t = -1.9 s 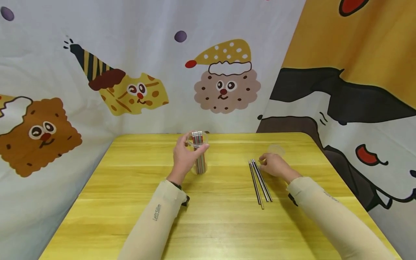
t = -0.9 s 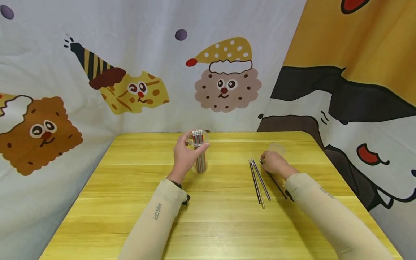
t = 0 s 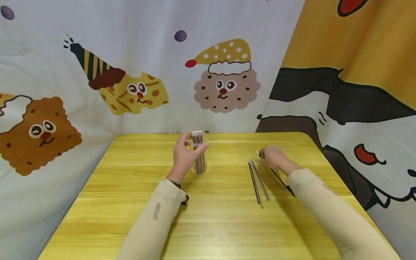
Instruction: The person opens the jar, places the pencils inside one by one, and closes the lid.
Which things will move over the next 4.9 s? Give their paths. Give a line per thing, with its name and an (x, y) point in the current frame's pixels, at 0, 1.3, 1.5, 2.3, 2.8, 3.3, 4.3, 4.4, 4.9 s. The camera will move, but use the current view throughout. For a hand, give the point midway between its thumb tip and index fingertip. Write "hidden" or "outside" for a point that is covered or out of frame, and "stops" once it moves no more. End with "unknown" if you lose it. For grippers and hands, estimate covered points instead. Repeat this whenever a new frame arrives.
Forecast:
black pencil: (275, 173) (232, 106) (227, 104) (207, 126) (204, 138) (203, 148) hidden hidden hidden
right hand: (261, 158) (247, 86) (242, 85) (209, 106) (202, 119) (202, 126) (201, 130) stops

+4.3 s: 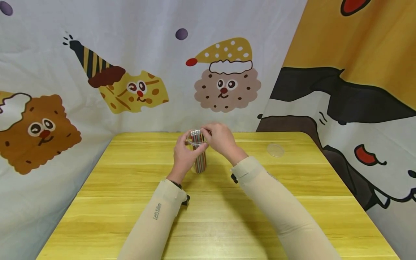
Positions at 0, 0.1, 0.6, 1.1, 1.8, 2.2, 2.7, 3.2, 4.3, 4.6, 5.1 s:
purple-gray pencil: hidden hidden hidden hidden hidden (261, 181) (261, 181) (272, 178) (252, 137) (233, 118) (215, 111)
right hand: (201, 130) (201, 130) (200, 130) (201, 129) (213, 128) (245, 152) (256, 164) (262, 162) (252, 115) (238, 97) (222, 91)

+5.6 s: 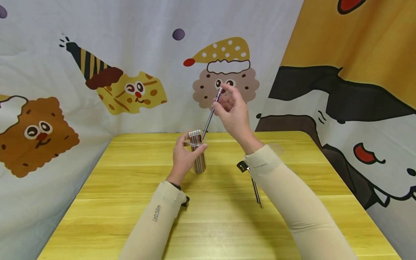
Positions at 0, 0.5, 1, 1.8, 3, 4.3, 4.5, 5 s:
purple-gray pencil: (212, 113) (207, 117) (204, 122) (200, 137) hidden hidden hidden hidden
right hand: (217, 94) (213, 97) (207, 105) (199, 118) (193, 132) (187, 141) (187, 140) (194, 134)

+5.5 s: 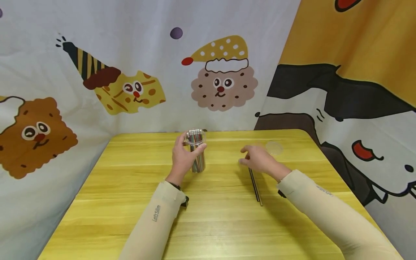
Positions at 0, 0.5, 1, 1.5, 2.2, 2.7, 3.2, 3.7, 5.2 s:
yellow pencil: (257, 185) (257, 185) (258, 183) (276, 179) (270, 161) (249, 138) (228, 114) (213, 104) hidden
right hand: (240, 155) (252, 163) (258, 165) (268, 166) (265, 142) (249, 118) (234, 94) (221, 83) (192, 131)

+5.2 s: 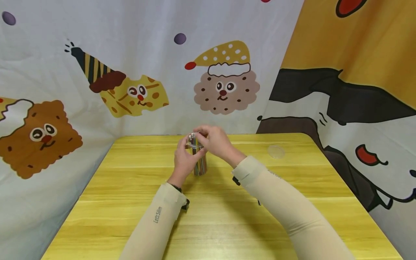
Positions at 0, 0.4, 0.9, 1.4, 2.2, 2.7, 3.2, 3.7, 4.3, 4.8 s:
right hand: (194, 134) (193, 137) (194, 141) (193, 137) (221, 132) (244, 159) (248, 164) (247, 167) stops

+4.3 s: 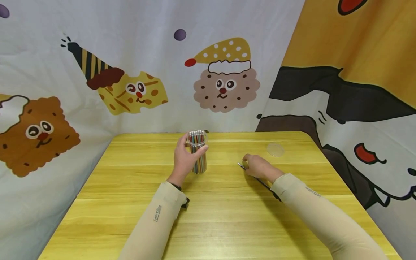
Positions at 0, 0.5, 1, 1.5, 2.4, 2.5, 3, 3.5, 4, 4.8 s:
dark brown pencil: (257, 178) (257, 179) (257, 179) (260, 182) (229, 140) (227, 134) (212, 115) (203, 132) (202, 148) hidden
right hand: (246, 166) (246, 166) (246, 166) (246, 168) (229, 120) (228, 112) (218, 94) (203, 114) (198, 131) (194, 138)

